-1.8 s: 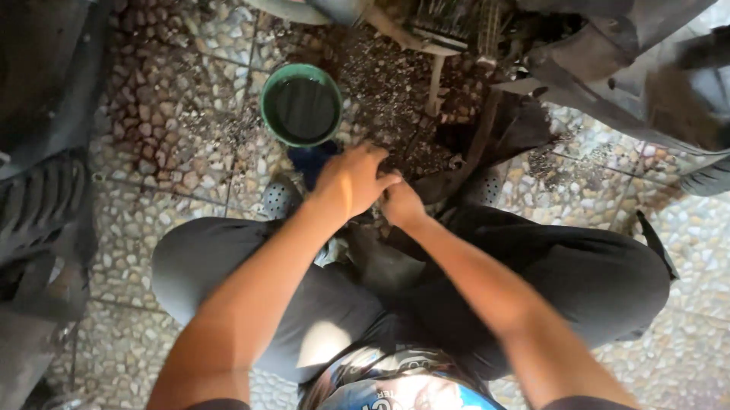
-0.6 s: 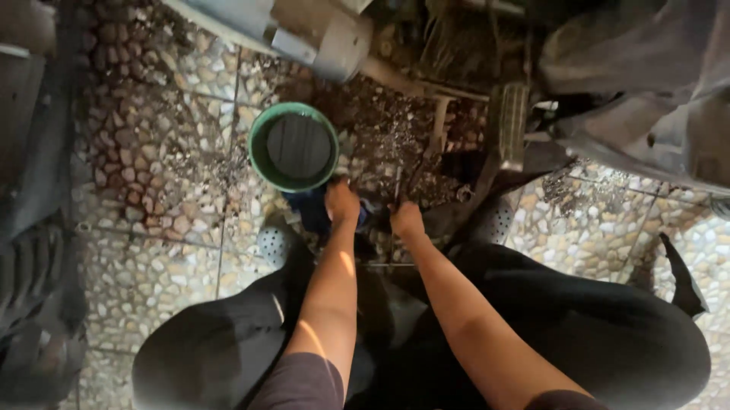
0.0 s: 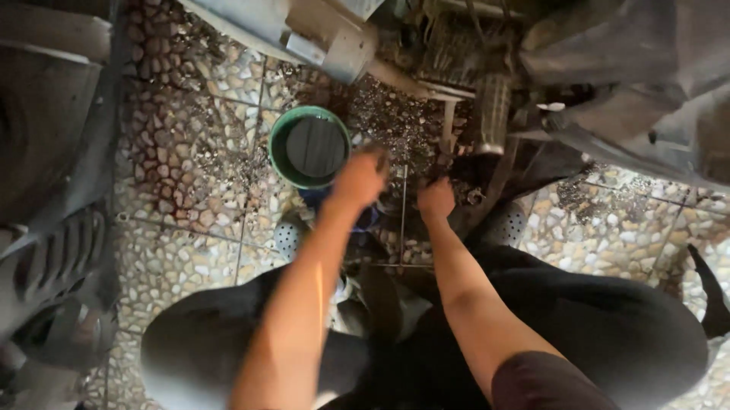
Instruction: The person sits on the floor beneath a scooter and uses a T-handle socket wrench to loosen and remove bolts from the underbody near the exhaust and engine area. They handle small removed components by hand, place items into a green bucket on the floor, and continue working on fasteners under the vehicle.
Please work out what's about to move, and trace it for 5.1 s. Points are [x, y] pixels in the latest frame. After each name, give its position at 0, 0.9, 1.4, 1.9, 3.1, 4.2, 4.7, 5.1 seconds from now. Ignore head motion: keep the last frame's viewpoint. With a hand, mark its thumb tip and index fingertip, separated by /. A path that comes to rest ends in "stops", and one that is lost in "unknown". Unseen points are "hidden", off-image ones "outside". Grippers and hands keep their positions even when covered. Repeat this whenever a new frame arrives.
left hand: [382, 164]/[379, 156] [383, 181]/[375, 154] [327, 173]/[314, 135] [323, 166]/[312, 127] [326, 172]/[317, 133] [322, 169]/[315, 133] [327, 168]/[318, 131] [325, 163]/[315, 132]
right hand: [422, 177]/[441, 180] [465, 164]/[474, 161] [478, 164]/[484, 169] [454, 174]/[459, 177] [435, 186]/[441, 179] [480, 153]/[474, 162] [491, 146]/[484, 148] [494, 145]/[479, 150]

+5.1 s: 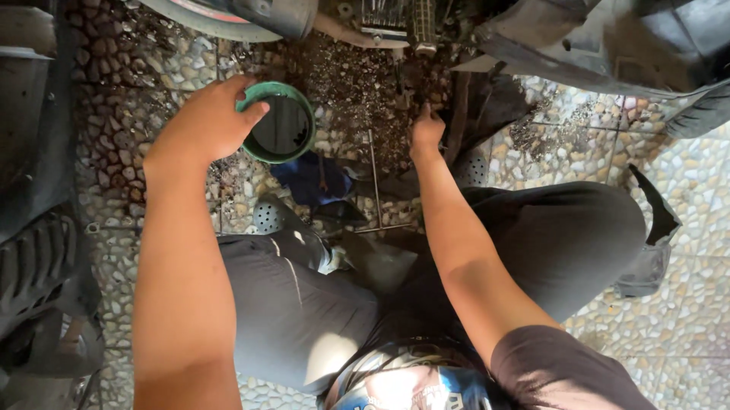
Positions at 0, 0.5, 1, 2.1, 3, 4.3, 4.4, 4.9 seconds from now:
left hand: [265, 106]/[252, 83] [260, 105]/[246, 79] [256, 106]/[242, 79] [264, 103]/[254, 78] [264, 106]/[253, 78] [274, 107]/[263, 80] stops
right hand: [429, 104]/[418, 112] [423, 114]/[413, 119] [404, 112]/[408, 110] [369, 115]/[375, 104] [431, 57]/[418, 51] [377, 79]/[384, 63] [367, 79]/[376, 60] [357, 76]/[358, 70]

